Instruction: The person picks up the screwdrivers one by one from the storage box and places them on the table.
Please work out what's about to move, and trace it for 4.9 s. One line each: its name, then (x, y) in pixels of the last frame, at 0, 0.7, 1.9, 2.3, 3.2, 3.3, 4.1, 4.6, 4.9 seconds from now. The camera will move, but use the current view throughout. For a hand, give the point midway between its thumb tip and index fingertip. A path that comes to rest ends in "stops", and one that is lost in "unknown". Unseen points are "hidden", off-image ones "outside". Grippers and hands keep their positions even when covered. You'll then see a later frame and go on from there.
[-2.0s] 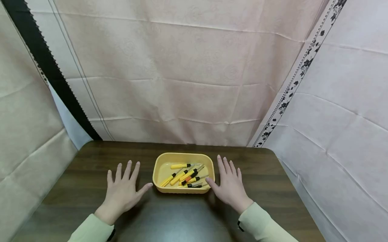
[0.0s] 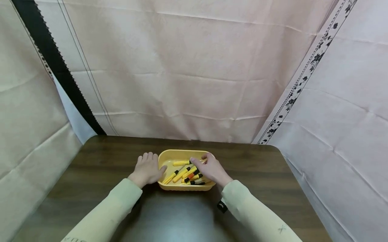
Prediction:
black and orange screwdriver: (192, 175) (192, 175) (195, 178) (198, 179) (217, 168) (219, 167) (226, 168) (230, 176) (231, 180)
right hand: (196, 159) (193, 170) (194, 176) (198, 175) (213, 161) (216, 160) (225, 162) (228, 171) (230, 175)

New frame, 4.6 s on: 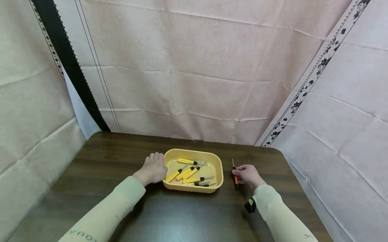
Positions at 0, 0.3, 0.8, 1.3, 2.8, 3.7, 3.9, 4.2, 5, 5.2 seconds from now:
right hand: (232, 172) (233, 176) (234, 179) (235, 179) (231, 166) (201, 168) (200, 170) (194, 168) stops

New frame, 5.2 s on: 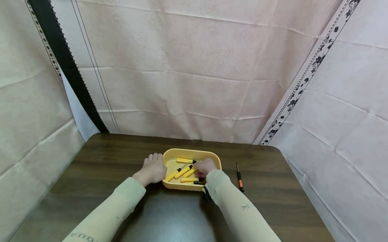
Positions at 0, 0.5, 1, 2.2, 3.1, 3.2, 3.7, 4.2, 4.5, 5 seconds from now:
yellow-handled screwdriver: (190, 172) (193, 170) (201, 163) (230, 162) (249, 178) stops
right hand: (193, 168) (195, 165) (202, 158) (228, 157) (247, 174) (247, 174) (247, 176) (247, 178) (248, 178) (249, 173)

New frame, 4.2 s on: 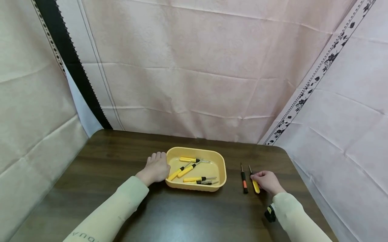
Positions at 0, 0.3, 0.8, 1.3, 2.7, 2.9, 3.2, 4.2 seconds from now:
yellow-handled screwdriver: (198, 179) (198, 179) (198, 179) (198, 179) (198, 179) (194, 179) (194, 179) (204, 166)
right hand: (251, 178) (252, 178) (253, 173) (237, 158) (194, 178) (192, 178) (192, 178) (201, 164)

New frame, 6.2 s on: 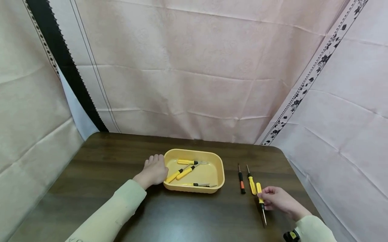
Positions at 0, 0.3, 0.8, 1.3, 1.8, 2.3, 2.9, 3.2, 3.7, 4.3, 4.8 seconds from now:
yellow-handled screwdriver: (261, 200) (260, 207) (262, 213) (267, 217) (263, 216) stops
yellow-handled screwdriver: (193, 185) (193, 185) (193, 185) (193, 185) (193, 185) (193, 185) (193, 185) (193, 185) (193, 185) (191, 184) (192, 176)
right hand: (258, 196) (258, 205) (256, 209) (256, 208) (257, 197) (245, 172) (204, 169) (192, 176) (189, 182) (189, 185) (191, 177)

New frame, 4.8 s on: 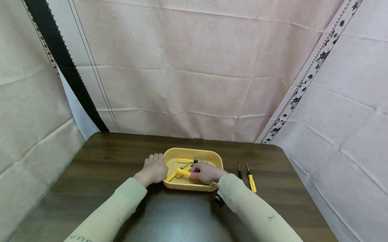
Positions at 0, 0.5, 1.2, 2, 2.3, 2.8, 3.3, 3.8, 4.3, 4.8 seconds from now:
yellow-handled screwdriver: (191, 175) (215, 158) (242, 174) (242, 196) (242, 199) (243, 206) (244, 208) (245, 208) (247, 210) (253, 211)
right hand: (190, 175) (213, 160) (240, 177) (241, 197) (240, 201) (241, 207) (243, 209) (243, 210) (246, 207) (241, 177)

